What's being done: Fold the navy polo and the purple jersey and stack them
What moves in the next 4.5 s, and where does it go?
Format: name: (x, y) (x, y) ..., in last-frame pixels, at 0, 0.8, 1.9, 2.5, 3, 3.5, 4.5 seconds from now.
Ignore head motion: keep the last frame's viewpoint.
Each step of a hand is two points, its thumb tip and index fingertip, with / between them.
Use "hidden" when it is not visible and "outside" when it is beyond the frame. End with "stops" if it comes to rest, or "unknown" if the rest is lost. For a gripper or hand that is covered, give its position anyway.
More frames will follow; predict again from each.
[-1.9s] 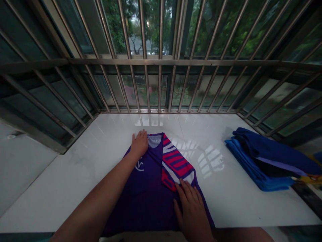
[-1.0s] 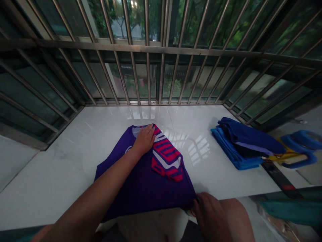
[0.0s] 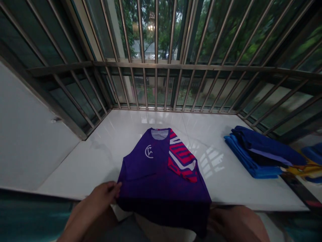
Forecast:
purple jersey: (161, 180) (160, 171) (161, 171) (160, 171) (161, 174) (160, 176) (162, 176)
right hand: (209, 214)/(211, 220) (173, 128)/(173, 129) (172, 138)/(172, 139) (170, 128)/(172, 128) (185, 171)/(181, 174) (175, 171)/(173, 171) (186, 149)/(183, 145)

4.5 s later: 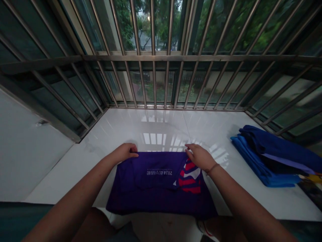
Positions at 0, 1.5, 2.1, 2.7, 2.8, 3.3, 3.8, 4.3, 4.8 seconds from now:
purple jersey: (161, 183) (166, 177) (166, 177) (168, 175) (169, 175) (171, 175) (163, 175) stops
left hand: (138, 156)/(135, 155) (125, 214)/(129, 193) (133, 148)/(130, 153) (134, 153)/(130, 157) (133, 154)/(130, 156) (146, 175)/(148, 172) (200, 165)/(199, 164) (195, 158)/(195, 159) (207, 173)/(203, 168)
right hand: (188, 152)/(184, 148) (206, 216)/(201, 198) (198, 147)/(200, 150) (198, 144)/(198, 142) (200, 143)/(200, 140) (206, 157)/(204, 154) (209, 149)/(208, 152) (200, 152)/(199, 151) (203, 152)/(202, 148)

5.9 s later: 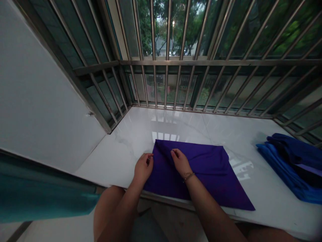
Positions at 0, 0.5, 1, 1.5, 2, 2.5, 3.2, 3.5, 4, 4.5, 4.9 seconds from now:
purple jersey: (196, 173) (191, 171) (188, 184) (187, 165) (201, 165) (190, 162) (184, 163) (186, 166) (256, 125) outside outside
left hand: (152, 157)/(154, 156) (159, 181)/(160, 171) (138, 200)/(146, 192) (152, 148)/(150, 148) (164, 164)/(166, 160) (165, 162)/(169, 158) (172, 174)/(173, 172) (166, 178)/(167, 171) stops
right hand: (172, 150)/(169, 152) (199, 188)/(197, 173) (262, 228)/(243, 217) (226, 159)/(230, 159) (240, 160)/(241, 165) (172, 159)/(170, 158) (200, 168)/(207, 168) (202, 168)/(199, 164) (283, 126)/(272, 122) outside (236, 191)/(235, 183)

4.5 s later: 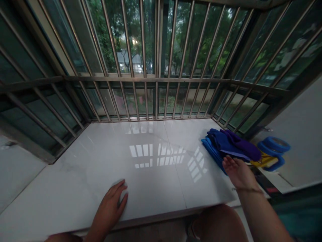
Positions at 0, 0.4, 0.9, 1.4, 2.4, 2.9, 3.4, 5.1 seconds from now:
purple jersey: (242, 146) (242, 146) (242, 146) (242, 146) (242, 146) (242, 146) (242, 146) (220, 125)
right hand: (232, 154)/(230, 158) (187, 185)/(187, 178) (189, 185)/(189, 176) (189, 185)/(189, 176) (189, 186)/(188, 177) (189, 185)/(187, 178) (189, 185)/(187, 178) (220, 133)/(217, 132)

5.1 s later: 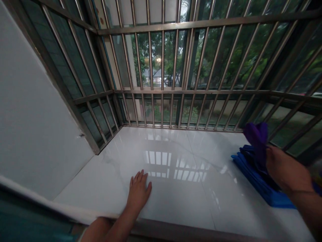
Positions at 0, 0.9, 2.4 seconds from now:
purple jersey: (258, 141) (183, 182) (174, 208)
left hand: (147, 182)/(147, 175) (167, 191)/(169, 185) (155, 186)/(150, 186)
right hand: (259, 150)/(253, 148) (187, 199)/(185, 196) (188, 240)/(186, 240)

